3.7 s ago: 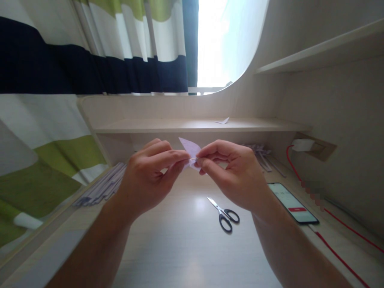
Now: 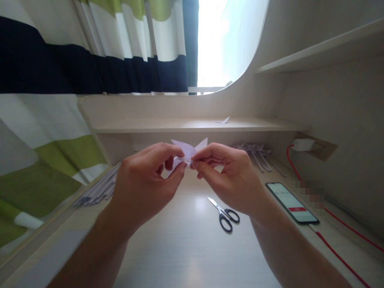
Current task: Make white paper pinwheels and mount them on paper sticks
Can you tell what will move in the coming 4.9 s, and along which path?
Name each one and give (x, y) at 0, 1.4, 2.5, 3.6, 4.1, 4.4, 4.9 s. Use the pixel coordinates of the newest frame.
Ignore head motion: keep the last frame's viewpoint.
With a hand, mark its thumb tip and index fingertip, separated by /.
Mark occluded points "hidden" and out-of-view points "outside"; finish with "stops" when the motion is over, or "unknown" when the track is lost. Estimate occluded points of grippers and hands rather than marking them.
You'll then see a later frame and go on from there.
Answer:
left hand: (183, 163)/(184, 158) (187, 165)/(187, 161) (190, 168)/(172, 157) (177, 158)/(184, 155) (178, 159)/(187, 154) (181, 161)/(193, 156) (184, 163)/(195, 155)
right hand: (195, 164)/(189, 162) (201, 163)/(193, 164) (198, 167)/(191, 168) (201, 157)/(201, 154) (198, 164)/(195, 160) stops

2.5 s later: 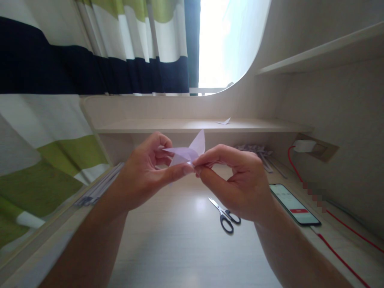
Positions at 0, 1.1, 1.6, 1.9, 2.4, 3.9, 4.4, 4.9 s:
white paper pinwheel: (189, 155) (194, 152) (194, 151) (196, 151) (195, 149) (193, 154) (198, 150) (202, 155)
left hand: (192, 169)/(174, 158) (179, 159)/(187, 156) (180, 159)/(189, 155) (184, 162)/(195, 156) (187, 163)/(198, 156) (190, 161)/(183, 151) (195, 162)/(188, 145) (194, 161)/(193, 151)
right hand: (201, 168)/(194, 168) (204, 158)/(203, 155) (201, 165)/(197, 161) (202, 165)/(195, 162) (203, 165)/(197, 161) (207, 166)/(201, 165) (210, 157)/(206, 158) (205, 157)/(202, 150)

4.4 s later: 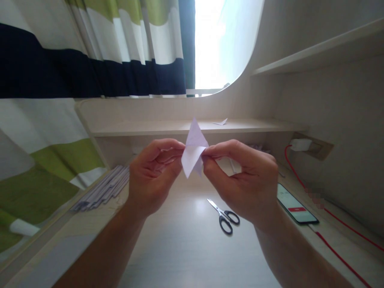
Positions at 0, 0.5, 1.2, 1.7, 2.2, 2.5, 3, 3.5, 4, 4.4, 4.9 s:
white paper pinwheel: (194, 152) (197, 157) (197, 157) (197, 159) (191, 166) (191, 169) (197, 166) (199, 165) (199, 164) (198, 164) (193, 164)
left hand: (191, 164)/(184, 147) (190, 163)/(188, 153) (191, 169)/(190, 156) (190, 168)/(189, 159) (189, 184)/(187, 168) (188, 184)/(185, 172) (192, 178)/(191, 167) (194, 177)/(197, 164) (195, 176)/(195, 165) (194, 177)/(195, 165) (187, 170)/(192, 162)
right hand: (206, 159)/(201, 160) (200, 159)/(197, 152) (199, 158)/(197, 151) (198, 158)/(198, 152) (197, 170)/(190, 169) (198, 173)/(191, 174) (199, 167)/(196, 163) (200, 165)/(199, 163) (200, 162)/(197, 159) (199, 163)/(197, 161) (196, 165)/(194, 163)

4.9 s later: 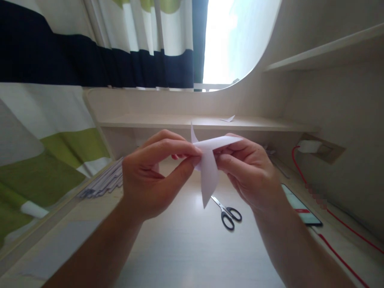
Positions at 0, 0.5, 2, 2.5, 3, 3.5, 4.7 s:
white paper pinwheel: (207, 156) (207, 154) (204, 151) (205, 150) (205, 148) (207, 151) (207, 152)
left hand: (199, 161)/(207, 153) (201, 158)/(203, 149) (197, 156)/(202, 148) (197, 155)/(203, 148) (199, 154)/(205, 144) (203, 152)/(207, 144) (198, 153)/(203, 147)
right hand: (209, 157)/(208, 154) (211, 157)/(212, 157) (212, 153)/(214, 152) (208, 150)/(212, 147) (205, 154)/(210, 147) (209, 153)/(218, 150) (210, 153)/(218, 151)

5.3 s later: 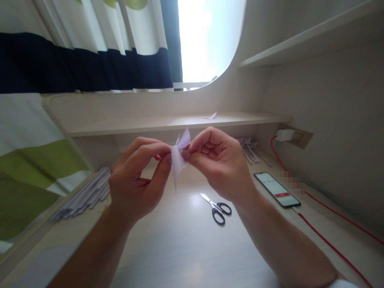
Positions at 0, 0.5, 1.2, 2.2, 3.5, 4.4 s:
left hand: (174, 159)/(177, 153) (173, 158)/(178, 153) (173, 156)/(175, 151) (182, 162)/(180, 151) (173, 155)/(175, 152) (181, 155)/(183, 159)
right hand: (182, 156)/(190, 154) (184, 153)/(190, 155) (181, 152)/(182, 150) (179, 152)/(179, 154) (189, 149)/(186, 150) (183, 158)/(183, 162)

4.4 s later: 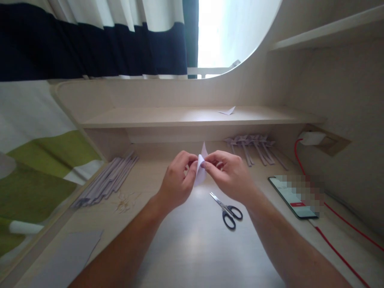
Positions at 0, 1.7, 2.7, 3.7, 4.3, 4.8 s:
white paper pinwheel: (201, 163) (208, 189) (222, 140) (214, 149) (209, 153) (194, 140)
rolled white paper stick: hidden hidden (184, 134) (200, 148) (200, 150) (199, 179)
right hand: (202, 166)/(201, 169) (211, 191)/(214, 196) (223, 140)/(219, 139) (219, 150)/(218, 154) (217, 151)/(214, 156) (220, 142)/(219, 147)

